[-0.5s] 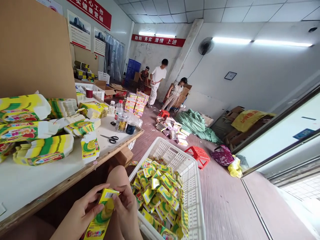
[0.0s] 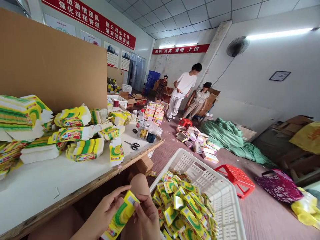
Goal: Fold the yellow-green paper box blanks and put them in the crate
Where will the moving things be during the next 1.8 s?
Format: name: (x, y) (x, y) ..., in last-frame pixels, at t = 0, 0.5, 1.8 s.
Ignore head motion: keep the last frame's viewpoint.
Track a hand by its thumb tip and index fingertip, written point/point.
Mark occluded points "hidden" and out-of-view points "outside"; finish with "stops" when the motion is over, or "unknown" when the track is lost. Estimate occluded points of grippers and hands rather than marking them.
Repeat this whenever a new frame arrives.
yellow-green paper box blank: (122, 215) (121, 218) (115, 225)
left hand: (125, 196)/(131, 188) (125, 204)/(131, 187) (117, 212)/(125, 190)

